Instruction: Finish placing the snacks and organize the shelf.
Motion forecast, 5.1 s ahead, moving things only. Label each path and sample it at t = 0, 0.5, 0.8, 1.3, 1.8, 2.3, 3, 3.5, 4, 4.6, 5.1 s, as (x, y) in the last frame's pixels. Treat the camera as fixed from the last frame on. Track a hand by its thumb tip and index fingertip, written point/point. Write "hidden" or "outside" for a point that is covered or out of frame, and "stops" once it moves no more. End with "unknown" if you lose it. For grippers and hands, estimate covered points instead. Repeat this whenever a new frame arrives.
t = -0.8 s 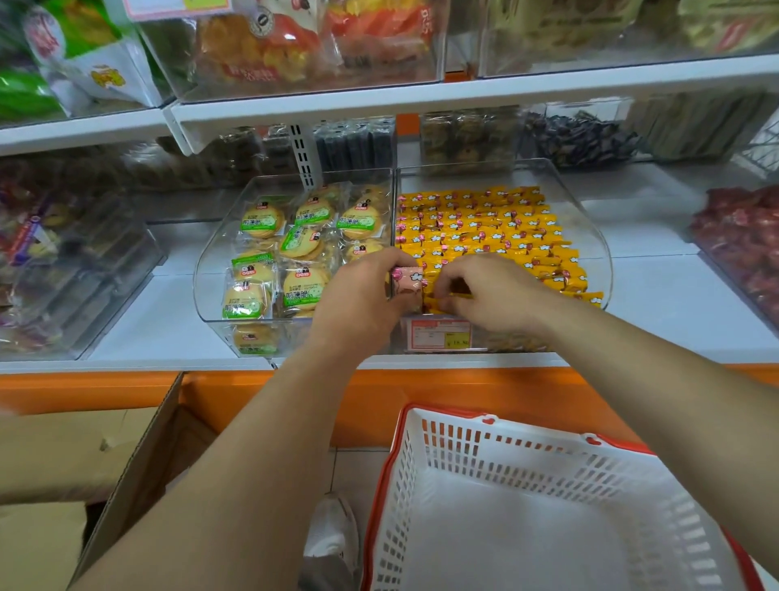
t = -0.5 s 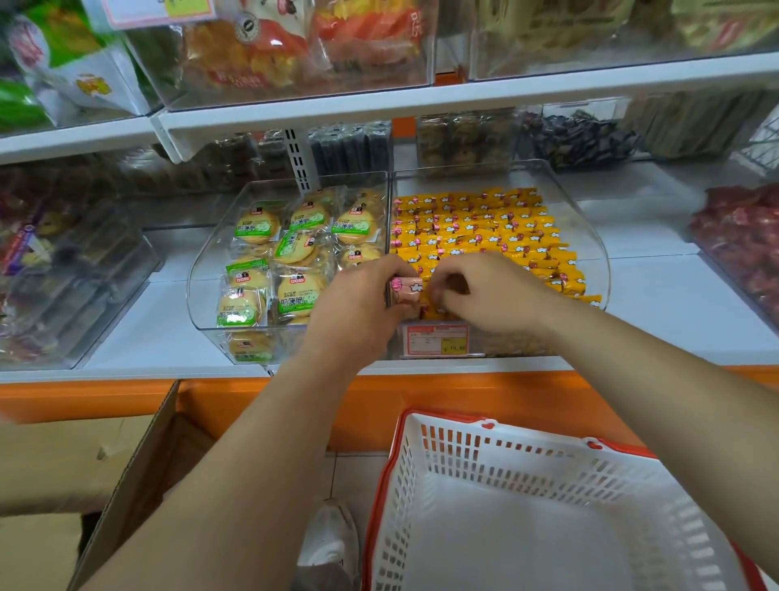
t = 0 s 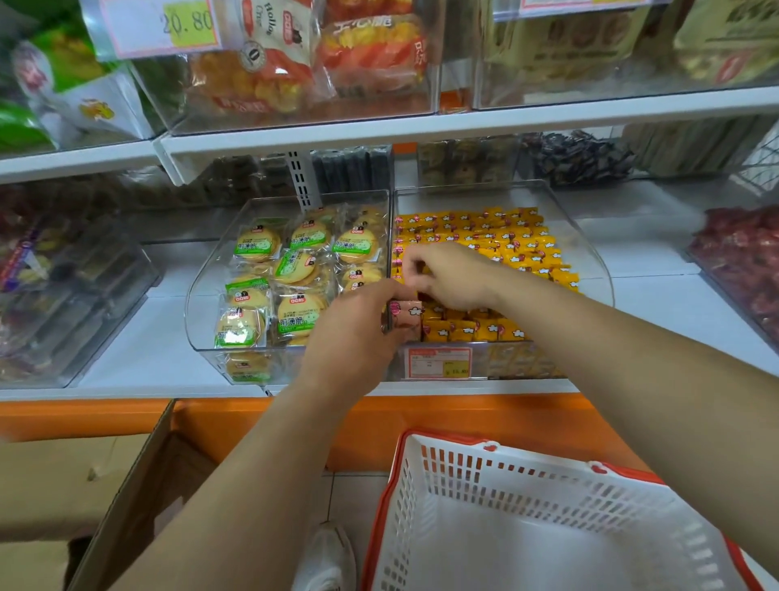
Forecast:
small yellow snack packet: hidden (411, 262) (414, 264) (411, 269) (403, 287) (412, 268) (410, 280) (405, 297) (408, 311) hidden hidden
left hand: (409, 329)/(412, 296) (407, 321)/(405, 294) (411, 328)/(411, 307) (417, 311)/(406, 320) (408, 323)/(408, 327) (410, 315)/(414, 314) (402, 318)/(410, 321) (412, 323)/(418, 317) (399, 314)/(384, 291) (476, 314)/(456, 277) (473, 276)/(461, 246)
right hand: (406, 279)/(410, 284) (417, 240)/(421, 248) (421, 231)/(426, 240) (415, 236)/(412, 239) (395, 268)/(392, 266) (414, 239)/(406, 241) (408, 265)/(406, 265) (400, 289)/(403, 289) (407, 308)/(402, 304) (488, 301)/(492, 262) (492, 272)/(493, 245)

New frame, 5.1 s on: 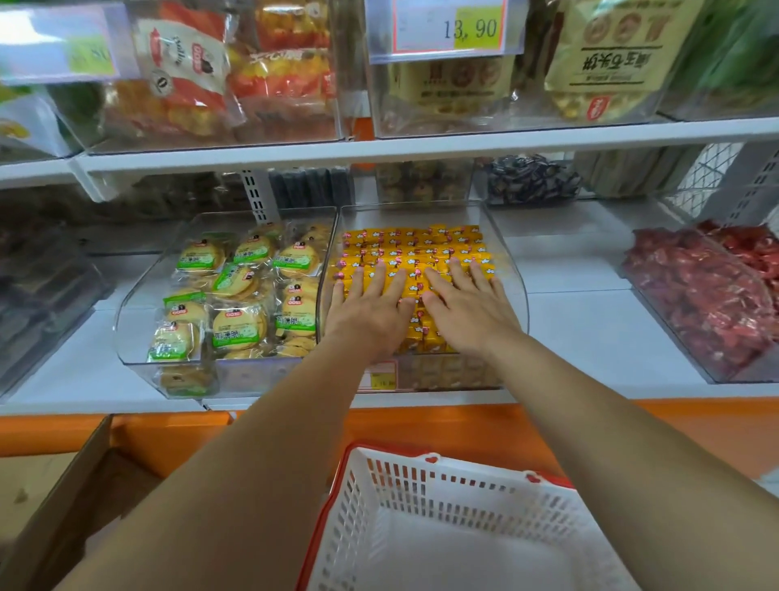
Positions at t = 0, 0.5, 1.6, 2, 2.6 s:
left hand: (408, 291)/(401, 263) (409, 277)/(401, 251) (407, 380)/(405, 329) (409, 377)/(405, 335) (413, 327)/(411, 295)
right hand: (424, 288)/(429, 261) (424, 280)/(431, 252) (439, 381)/(442, 329) (432, 383)/(441, 341) (427, 322)/(436, 290)

